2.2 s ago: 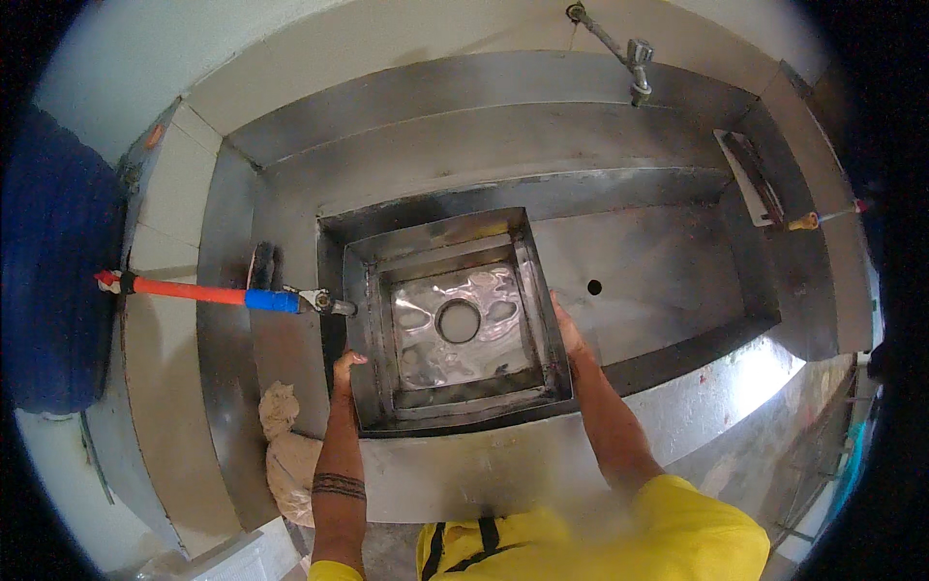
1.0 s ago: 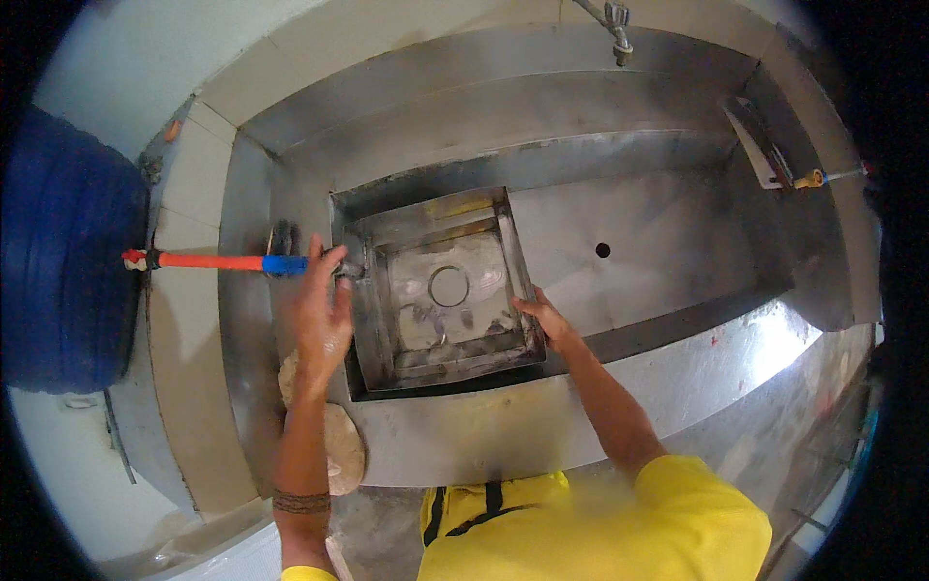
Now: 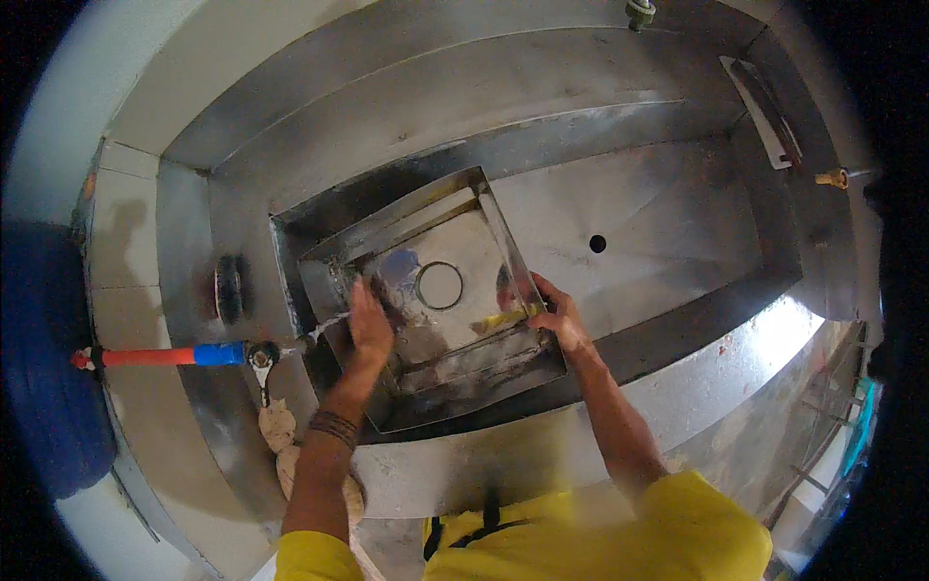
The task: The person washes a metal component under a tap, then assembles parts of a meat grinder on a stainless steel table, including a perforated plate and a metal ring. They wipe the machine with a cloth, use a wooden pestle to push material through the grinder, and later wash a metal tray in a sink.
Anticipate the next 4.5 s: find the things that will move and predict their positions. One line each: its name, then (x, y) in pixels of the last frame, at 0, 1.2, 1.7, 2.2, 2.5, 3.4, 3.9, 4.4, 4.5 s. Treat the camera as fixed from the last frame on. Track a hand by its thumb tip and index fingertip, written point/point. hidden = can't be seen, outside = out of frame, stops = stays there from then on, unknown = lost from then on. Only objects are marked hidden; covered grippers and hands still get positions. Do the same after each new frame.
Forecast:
square stainless steel hopper tray with round hole: (436, 296) (417, 284) (419, 282) (426, 267) (421, 226) (380, 305) (459, 369) (417, 399) (419, 399)
left hand: (392, 316)/(379, 293) (430, 373)/(426, 346) (337, 348)/(325, 337) (345, 333)/(344, 337) (313, 300)/(318, 302) (274, 387)/(265, 369) (330, 429)/(329, 416) (284, 471)/(287, 458) (286, 473)/(293, 460)
right hand: (534, 324)/(529, 277) (501, 326)/(508, 273) (513, 261)/(512, 247) (531, 290)/(515, 241) (544, 275)/(535, 206) (498, 285)/(475, 274) (533, 260)/(512, 285) (492, 292)/(475, 313) (498, 292)/(479, 313)

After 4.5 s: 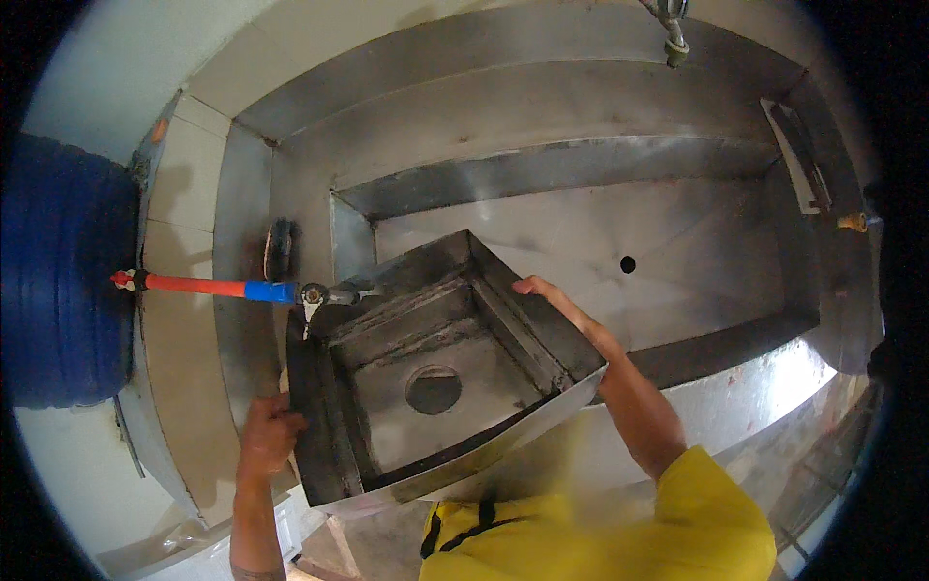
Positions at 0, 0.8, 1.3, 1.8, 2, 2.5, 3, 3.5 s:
square stainless steel hopper tray with round hole: (436, 375) (492, 269) (479, 277) (485, 276) (488, 276) (487, 275) (487, 278) (569, 262)
metal tap lever handle: (309, 309) (309, 309) (309, 309) (309, 309) (309, 309) (316, 292) (316, 277) (316, 277)
left hand: (293, 426)/(303, 414) (391, 319)/(389, 316) (388, 259)/(389, 255) (271, 303)/(273, 287) (283, 303)/(282, 285) (333, 229)/(339, 245) (409, 307)/(411, 296) (467, 302)/(496, 298)
right hand: (523, 287)/(504, 305) (570, 295)/(581, 233) (561, 294)/(563, 248) (562, 282)/(568, 254) (563, 284)/(569, 264) (564, 295)/(569, 274) (584, 282)/(570, 280) (625, 220)/(660, 225)

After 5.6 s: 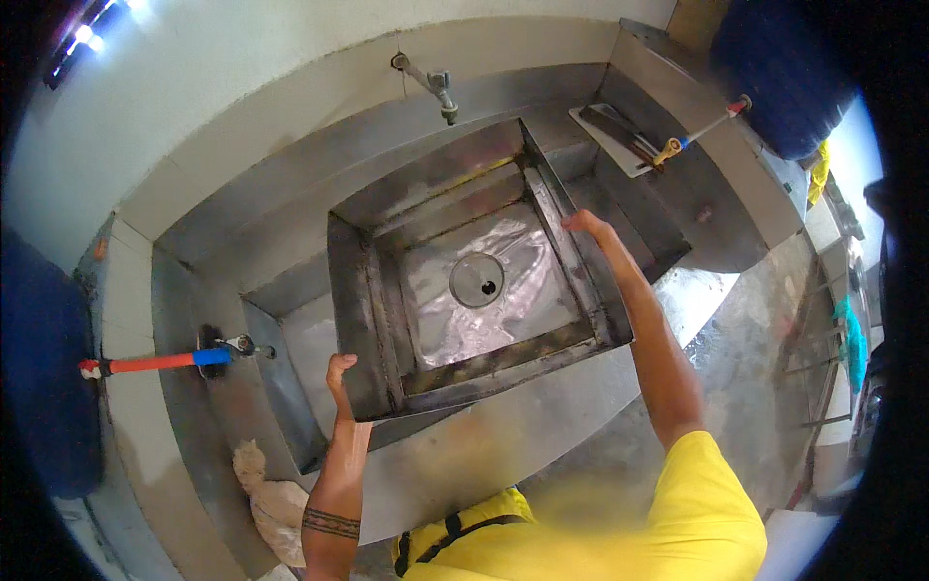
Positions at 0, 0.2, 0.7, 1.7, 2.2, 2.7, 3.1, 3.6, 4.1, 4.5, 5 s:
square stainless steel hopper tray with round hole: (475, 276) (452, 260) (422, 305) (383, 361) (314, 532) outside (360, 566) (428, 227) (452, 161) (499, 125) (469, 159)
left hand: (346, 348)/(352, 348) (334, 355)/(337, 335) (289, 313)/(299, 315) (361, 329)/(332, 248) outside outside outside (392, 343)/(402, 310) (460, 274)/(472, 247) (526, 230)/(544, 205) (474, 278)/(493, 250)
right hand: (571, 218)/(557, 233) (585, 235)/(563, 238) (539, 255)/(513, 269) (472, 374)/(444, 377) (475, 402)/(441, 398) (362, 556)/(365, 554) (405, 462)/(391, 452) (359, 107)/(378, 123) (364, 108)/(387, 100) (365, 96)/(397, 70) (359, 82)/(409, 52)

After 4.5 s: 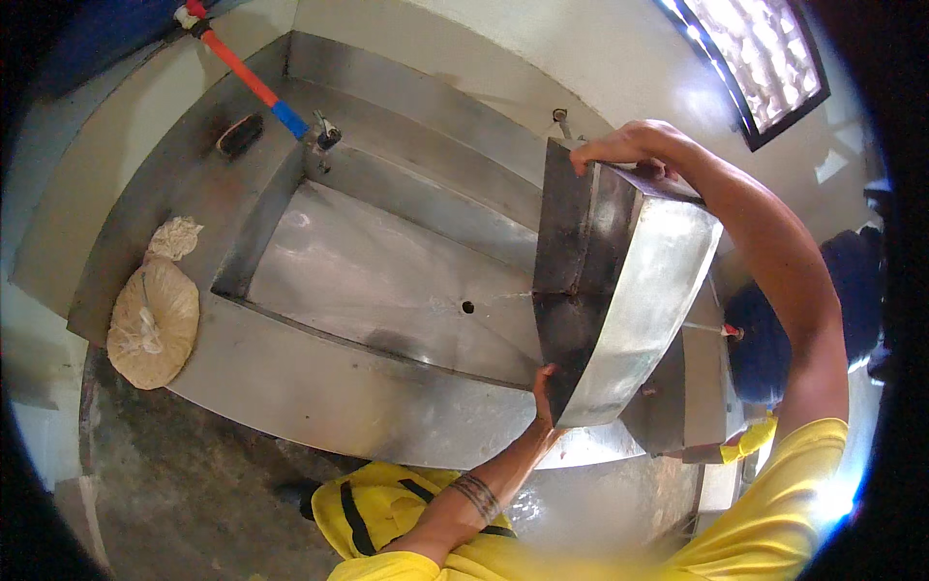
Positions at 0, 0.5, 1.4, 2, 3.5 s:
square stainless steel hopper tray with round hole: (617, 283) (591, 293) outside hidden hidden
left hand: (549, 366)/(575, 357) (492, 375)/(522, 364) unknown
right hand: (575, 172)/(597, 174) (608, 170)/(628, 178) (179, 546)/(185, 543) unknown

